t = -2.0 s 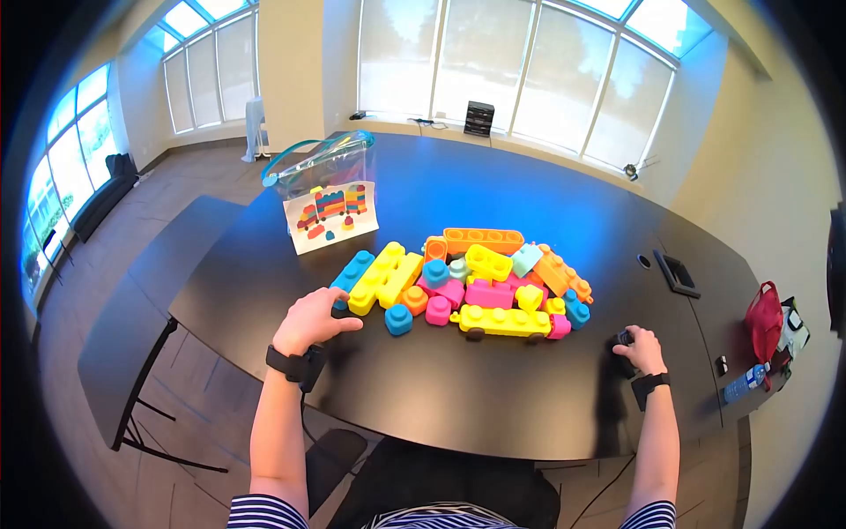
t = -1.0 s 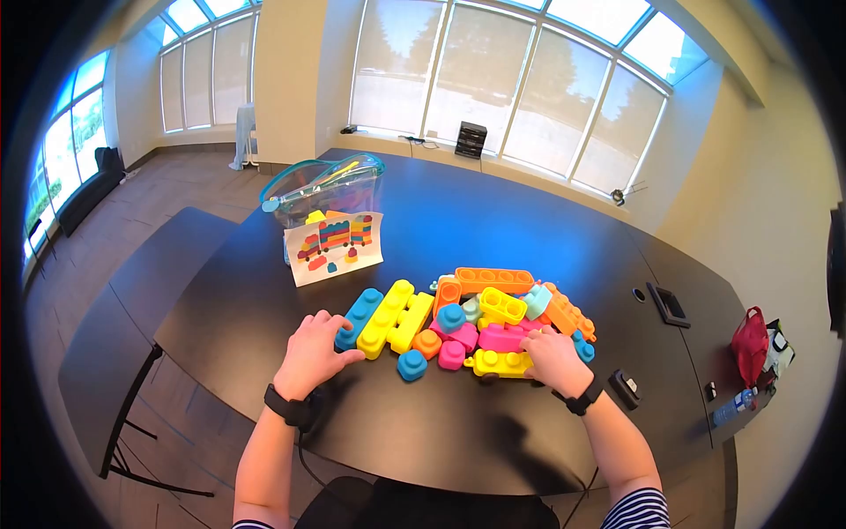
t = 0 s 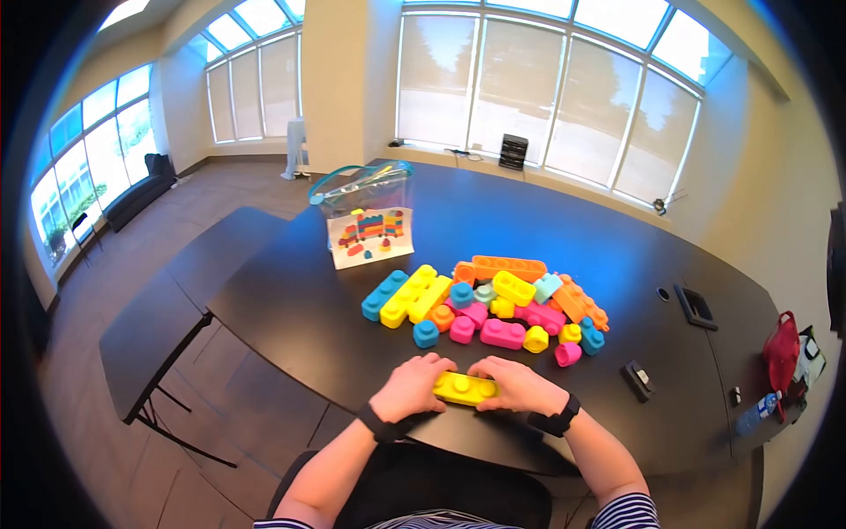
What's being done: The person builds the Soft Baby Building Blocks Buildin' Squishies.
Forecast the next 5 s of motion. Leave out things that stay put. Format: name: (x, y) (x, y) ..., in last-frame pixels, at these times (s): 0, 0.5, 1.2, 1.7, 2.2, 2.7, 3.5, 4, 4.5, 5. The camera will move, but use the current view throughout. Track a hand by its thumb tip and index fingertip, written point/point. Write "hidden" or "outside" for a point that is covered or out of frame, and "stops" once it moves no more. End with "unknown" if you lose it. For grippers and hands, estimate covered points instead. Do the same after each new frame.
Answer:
small pink block: (461, 329) (461, 329) (465, 334) (433, 374) (430, 378) (433, 378) (432, 379) (431, 378) (431, 378) (438, 375)
left hand: (442, 409)/(453, 369) (438, 409)/(438, 360) (435, 407)/(434, 364) (434, 409)/(432, 366) (435, 410)/(431, 368) (436, 410)/(431, 364) (438, 408)/(433, 367) (437, 407)/(432, 366) (437, 407)/(434, 367) (442, 404)/(439, 365)
right hand: (479, 407)/(473, 376) (503, 334)/(505, 309) (464, 339)/(463, 314) (438, 383)/(427, 359) (431, 388)/(418, 367) (468, 373)/(461, 333) (546, 318)/(550, 302) (536, 323)/(543, 307) (550, 319)/(553, 319) (558, 311)/(557, 273)

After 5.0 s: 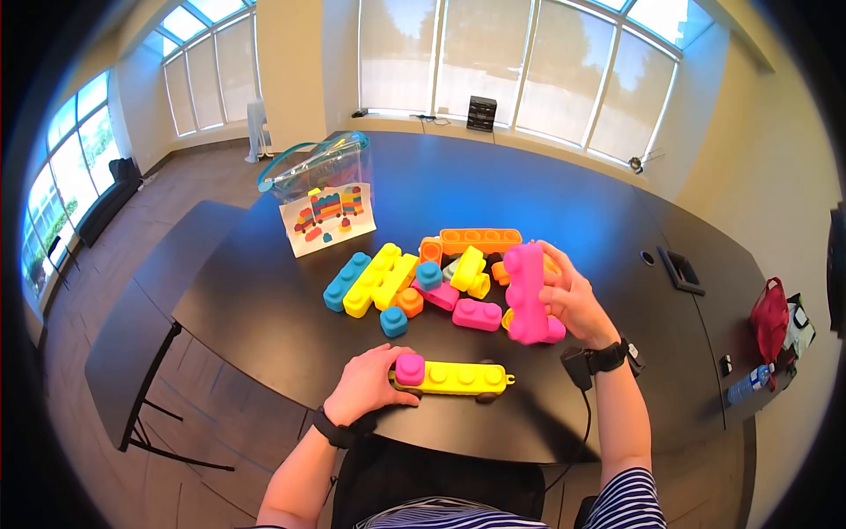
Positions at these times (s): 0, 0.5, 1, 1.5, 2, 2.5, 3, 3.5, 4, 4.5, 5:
yellow wheeled base: (451, 380) (458, 381) (454, 389) (441, 389) (443, 388) (478, 391) (477, 392) (479, 392) (478, 390) (473, 391) (464, 390)
long pink block: (526, 292) (475, 347) (468, 368) (454, 369) (457, 370) (497, 373) (496, 374) (495, 374) (492, 375) (488, 374) (479, 373)
yellow two-stud block: (468, 267) (468, 267) (468, 267) (468, 267) (468, 267) (468, 267) (468, 267) (517, 259) (498, 281) stops
small yellow block: (478, 284) (478, 284) (478, 284) (478, 284) (478, 284) (478, 284) (478, 284) (478, 284) (480, 286) (466, 263) (451, 358)
left hand: (417, 400)/(410, 357) (424, 396)/(417, 356) (423, 395)/(418, 357) (426, 395)/(420, 355) (425, 397)/(420, 355) (340, 276)/(340, 275) (454, 298)/(476, 241) (511, 277)/(517, 253) (475, 291)/(495, 262) (472, 274)/(476, 250) (452, 380)/(467, 341)
right hand: (537, 292)/(534, 247) (495, 364)/(511, 329) (488, 403)/(478, 345) (448, 418)/(433, 360) (455, 416)/(434, 359) (512, 393)/(520, 346) (510, 401)/(514, 358) (509, 400)/(513, 358) (510, 400)/(513, 360) (509, 392)/(510, 359) (495, 393)/(496, 360)

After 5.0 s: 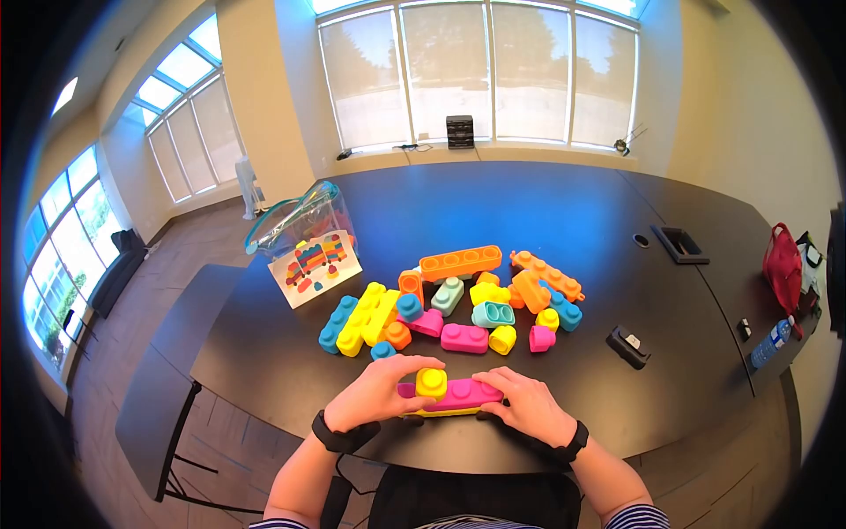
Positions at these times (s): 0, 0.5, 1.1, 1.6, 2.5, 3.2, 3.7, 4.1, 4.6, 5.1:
light blue two-stud block: (493, 315) (493, 315) (493, 315) (485, 330) (456, 384) (446, 393) (442, 401) stops
small orange block: (488, 279) (488, 279) (488, 279) (488, 279) (488, 279) (488, 279) (488, 279) (483, 284) (474, 287) (454, 382)
right hand: (483, 410)/(478, 378) (481, 412)/(477, 379) (481, 317)/(471, 288) (488, 320)/(483, 311) (484, 399)/(466, 377) (475, 395)/(468, 379) (516, 299)/(509, 280) (488, 284)/(480, 279) (472, 300)/(475, 275) (456, 398)/(449, 366)

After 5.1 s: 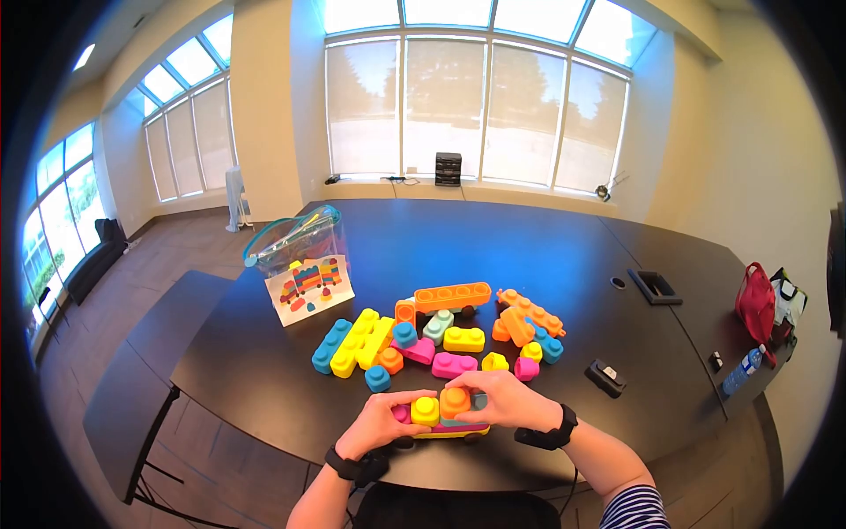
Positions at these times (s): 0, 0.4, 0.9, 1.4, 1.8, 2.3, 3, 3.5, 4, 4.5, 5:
yellow wheeled base: (444, 435) (445, 435) (445, 434) (444, 434) (444, 433) (442, 434) (440, 435) (440, 434) (432, 433) (371, 282) (375, 305)
long pink block: (455, 428) (455, 428) (455, 428) (455, 428) (455, 428) (455, 428) (455, 428) (455, 428) (434, 423) (379, 270) (381, 297)
small yellow block: (424, 411) (424, 412) (424, 411) (424, 411) (423, 410) (422, 410) (416, 412) (415, 411) (398, 408) (349, 257) (358, 288)
light blue two-stud block: (476, 405) (476, 405) (476, 405) (476, 405) (476, 405) (476, 405) (476, 405) (476, 405) (440, 396) (390, 251) (389, 284)
small orange block: (455, 402) (454, 403) (450, 402) (450, 402) (450, 402) (450, 402) (450, 402) (450, 402) (427, 393) (369, 236) (376, 272)
small orange block: (501, 331) (501, 331) (501, 331) (502, 329) (495, 317) (483, 399) (477, 402) (476, 407) (462, 396) (393, 232) (394, 269)
orange two-stud block: (517, 325) (517, 325) (509, 317) (500, 356) stops
long orange block: (452, 296) (452, 296) (452, 296) (452, 296) (452, 296) (452, 296) (452, 296) (445, 299) (451, 310) (459, 322) (463, 325)
left hand: (429, 429)/(433, 394) (430, 430)/(432, 394) (430, 429)/(432, 393) (429, 429)/(431, 393) (428, 429)/(431, 393) (428, 429)/(431, 393) (417, 441)/(410, 406) (416, 443)/(406, 409) (406, 442)/(395, 411) (357, 297)/(349, 268) (359, 316)/(353, 293)
right hand: (455, 417)/(449, 388) (463, 420)/(446, 388) (505, 328)/(511, 297) (500, 326)/(491, 314) (494, 329)/(486, 308) (481, 414)/(471, 386) (483, 406)/(470, 377) (460, 310)/(443, 282) (465, 327)/(449, 311) (468, 340)/(461, 319) (469, 340)/(467, 319)

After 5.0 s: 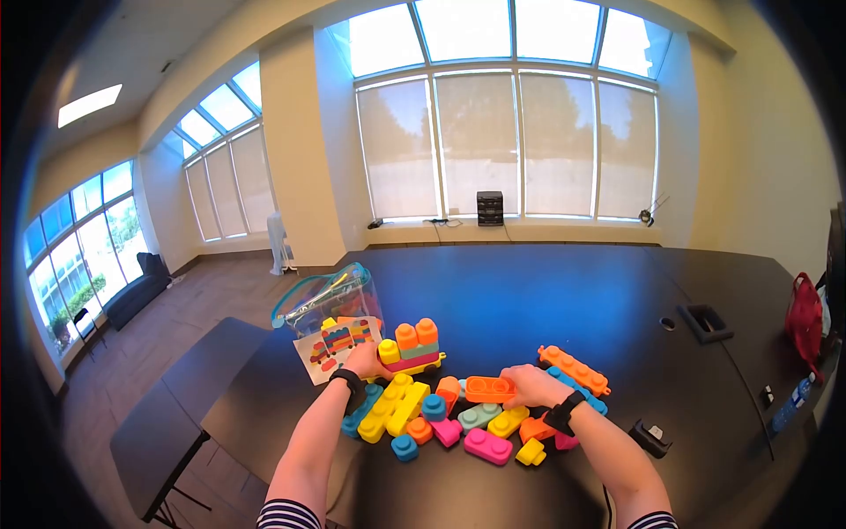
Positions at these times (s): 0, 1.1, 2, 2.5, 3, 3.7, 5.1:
long orange block: (500, 390) (572, 479) (567, 478) (569, 476) (569, 475) (451, 494) (447, 497)
light blue wheeled base: hidden (503, 398) (515, 389) (508, 417) (480, 496) (455, 505) (448, 510)
left hand: (392, 379)/(386, 353) (400, 481)/(397, 461) (497, 405)/(496, 381) (487, 442)/(494, 405) (460, 516)/(469, 474) (427, 515)/(429, 474) (414, 506)/(423, 471)
right hand: (505, 406)/(504, 383) (582, 477)/(570, 461) (581, 491)/(570, 461) (580, 487)/(570, 459) (582, 489)/(571, 458) (473, 503)/(452, 471) (460, 504)/(444, 479)

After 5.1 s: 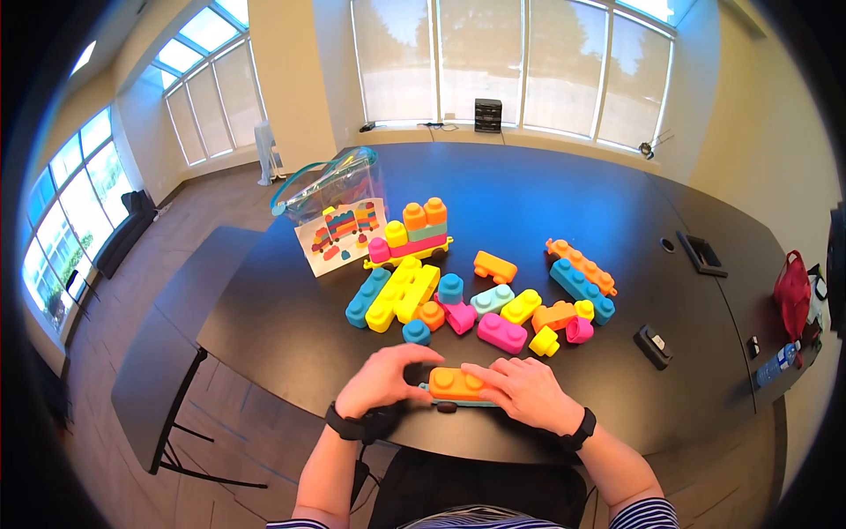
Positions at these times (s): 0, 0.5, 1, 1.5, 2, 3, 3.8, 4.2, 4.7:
long orange block: (469, 385) (481, 386) (483, 388) (485, 386) (485, 386) (484, 386) (508, 392) (497, 396) (496, 398)
light blue wheeled base: (468, 402) (478, 403) (479, 403) (481, 404) (480, 404) (481, 404) (501, 412) (493, 405) (494, 405)
small dark blue block: (416, 333) (420, 336) (447, 371) (455, 379) (455, 378) stops
long yellow block: (393, 292) (393, 292) (393, 292) (393, 292) (393, 292) (402, 280) (529, 356) (514, 378) (510, 381)
left hand: (431, 399)/(440, 357) (421, 350)/(416, 320) (444, 391)/(461, 350) (461, 399)/(476, 360) (461, 398)/(473, 360) (418, 315)/(399, 298) (481, 392)/(479, 318) (467, 397)/(463, 359) (467, 398)/(463, 360)
right hand: (482, 393)/(465, 364) (492, 394)/(488, 366) (492, 394)/(486, 366) (494, 393)/(487, 365) (491, 395)/(486, 366) (491, 394)/(486, 367) (524, 374)/(517, 329) (515, 390)/(505, 359) (508, 393)/(502, 365)

